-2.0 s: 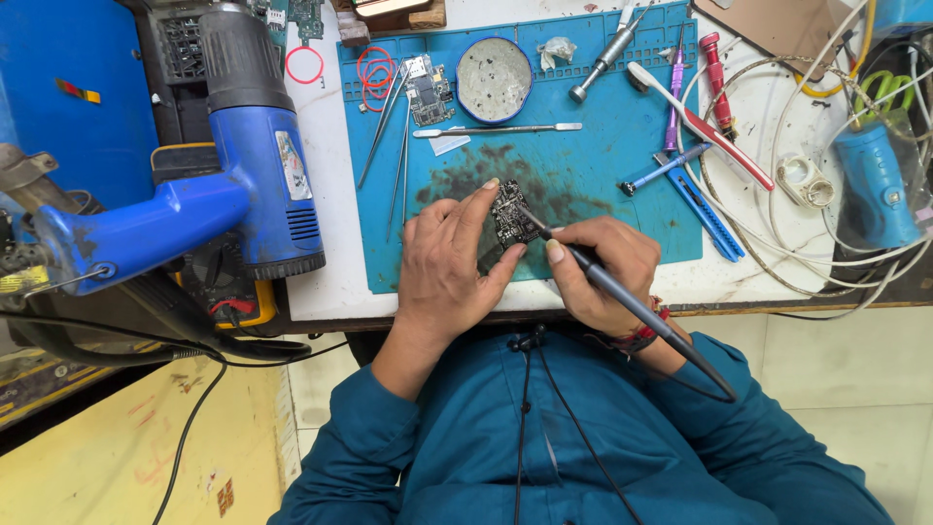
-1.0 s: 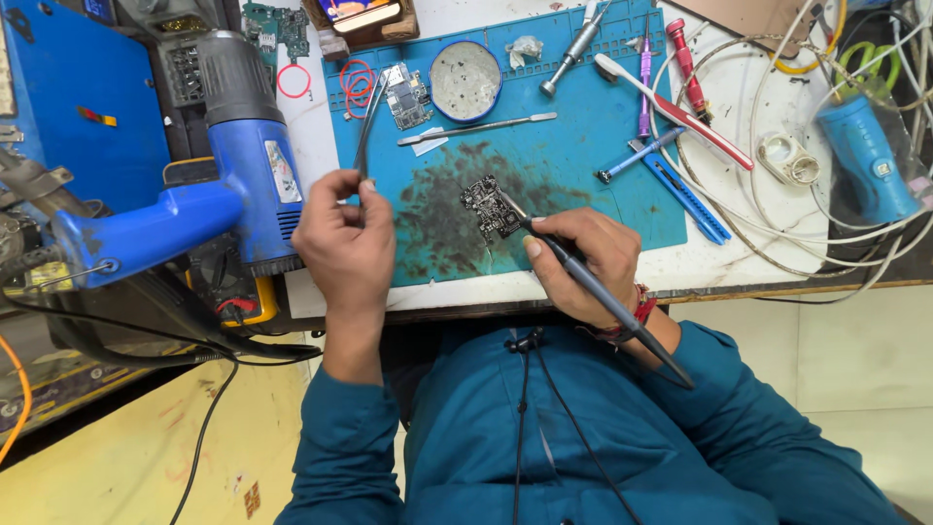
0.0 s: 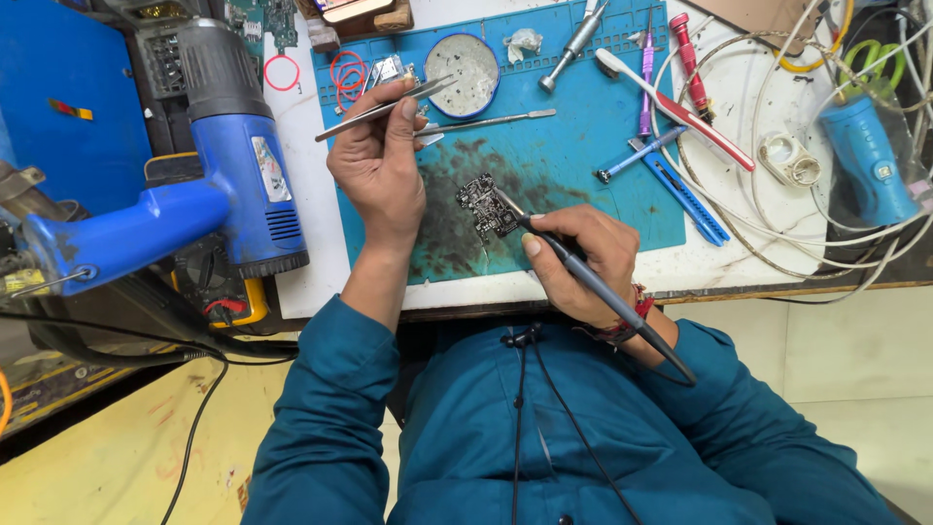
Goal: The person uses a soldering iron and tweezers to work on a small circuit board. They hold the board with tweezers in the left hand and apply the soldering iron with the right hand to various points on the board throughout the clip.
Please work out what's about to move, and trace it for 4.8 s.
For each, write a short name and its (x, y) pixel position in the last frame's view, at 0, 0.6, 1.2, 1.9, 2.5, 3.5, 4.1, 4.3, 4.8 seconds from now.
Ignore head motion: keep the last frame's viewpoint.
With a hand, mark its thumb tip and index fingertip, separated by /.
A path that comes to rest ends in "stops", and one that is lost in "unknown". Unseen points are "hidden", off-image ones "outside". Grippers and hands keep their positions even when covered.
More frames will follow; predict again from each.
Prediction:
straight metal tweezers: (386, 108) (381, 104) (381, 105) (380, 106) (387, 180) (404, 207) stops
left hand: (409, 103)/(403, 82) (408, 102)/(398, 83) (407, 101)/(401, 85) (407, 102)/(400, 86) (419, 176)/(413, 167) (454, 211)/(445, 203) stops

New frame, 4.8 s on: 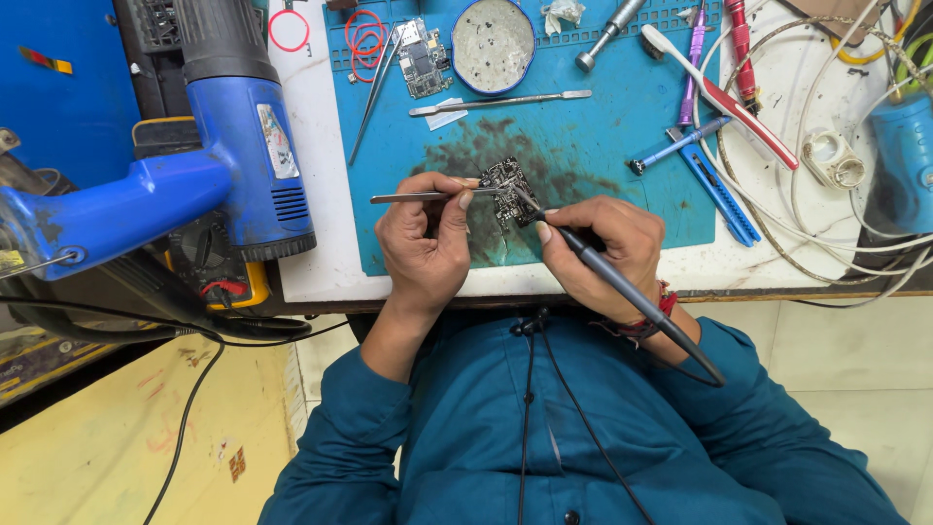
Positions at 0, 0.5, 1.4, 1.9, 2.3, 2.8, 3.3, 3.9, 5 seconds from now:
grey soldering iron: (605, 271) (605, 271) (609, 270) (610, 270) (610, 271) (611, 272) (612, 262) (548, 232) (569, 241)
straight metal tweezers: (433, 195) (435, 194) (435, 195) (436, 195) (436, 195) (437, 194) (433, 192) (391, 190) (436, 195)
left hand: (466, 192)/(458, 183) (469, 191)/(458, 184) (470, 191)/(460, 184) (470, 191)/(460, 184) (469, 190)/(460, 185) (469, 190)/(460, 183) (464, 188)/(454, 181) (426, 185)/(407, 173) (470, 193)/(460, 183)
right hand: (543, 225)/(552, 215) (543, 225)/(553, 216) (547, 224)/(556, 215) (549, 225)/(559, 217) (548, 227)/(558, 219) (550, 224)/(560, 218) (557, 211)/(562, 188) (512, 225)/(516, 150) (536, 226)/(547, 175)

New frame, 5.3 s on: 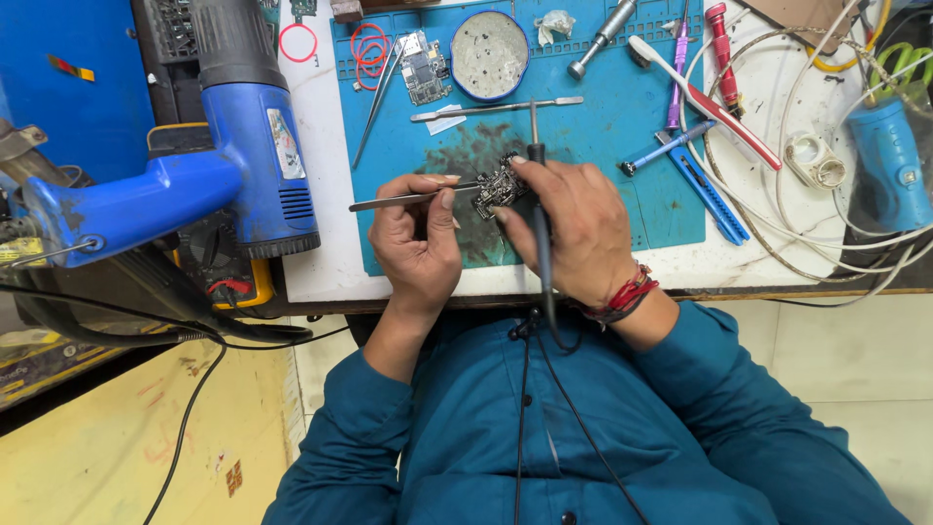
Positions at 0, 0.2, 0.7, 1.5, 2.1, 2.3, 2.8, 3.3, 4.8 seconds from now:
grey soldering iron: (542, 230) (575, 233) (624, 239) (613, 239) (618, 250) stops
straight metal tweezers: (415, 197) (424, 197) (430, 200) (429, 198) (437, 199) (437, 199) (431, 198) stops
left hand: (450, 193)/(435, 183) (457, 194)/(443, 185) (462, 196)/(449, 188) (459, 195)/(446, 187) (467, 195)/(454, 187) (467, 196)/(454, 188) (463, 194)/(448, 185) stops
right hand: (504, 211)/(520, 156) (533, 206)/(564, 154) (560, 209)/(567, 194) (540, 209)/(556, 189) (548, 211)/(554, 209) (547, 211)/(552, 210) stops

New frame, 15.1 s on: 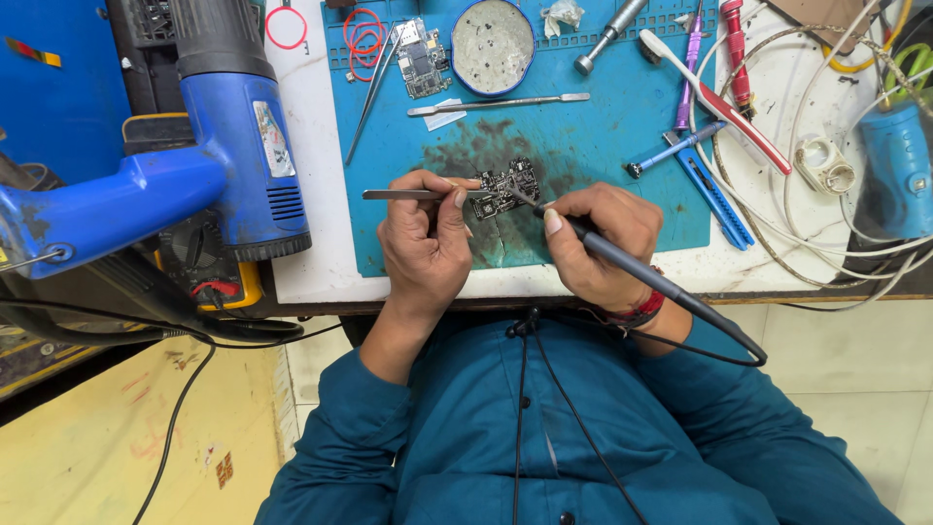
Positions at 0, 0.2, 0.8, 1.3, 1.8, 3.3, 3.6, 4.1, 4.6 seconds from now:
grey soldering iron: (618, 258) (618, 258) (620, 257) (622, 257) (621, 257) (621, 258) (616, 257) (555, 228) (545, 233)
straight metal tweezers: (429, 194) (429, 194) (429, 193) (428, 194) (428, 193) (428, 192) (416, 194) (388, 238) (382, 226)
left hand: (461, 190)/(445, 183) (461, 191)/(446, 183) (461, 190)/(445, 182) (460, 189)/(445, 182) (460, 190)/(445, 182) (459, 189)/(443, 182) (449, 191)/(431, 181) (424, 224)/(405, 209) (434, 210)/(425, 190)
right hand: (550, 210)/(555, 210) (551, 211)/(557, 212) (553, 210)/(559, 212) (552, 211)/(559, 212) (553, 210)/(560, 213) (552, 211)/(560, 212) (556, 202)/(561, 182) (520, 199)/(531, 155) (517, 208)/(516, 161)

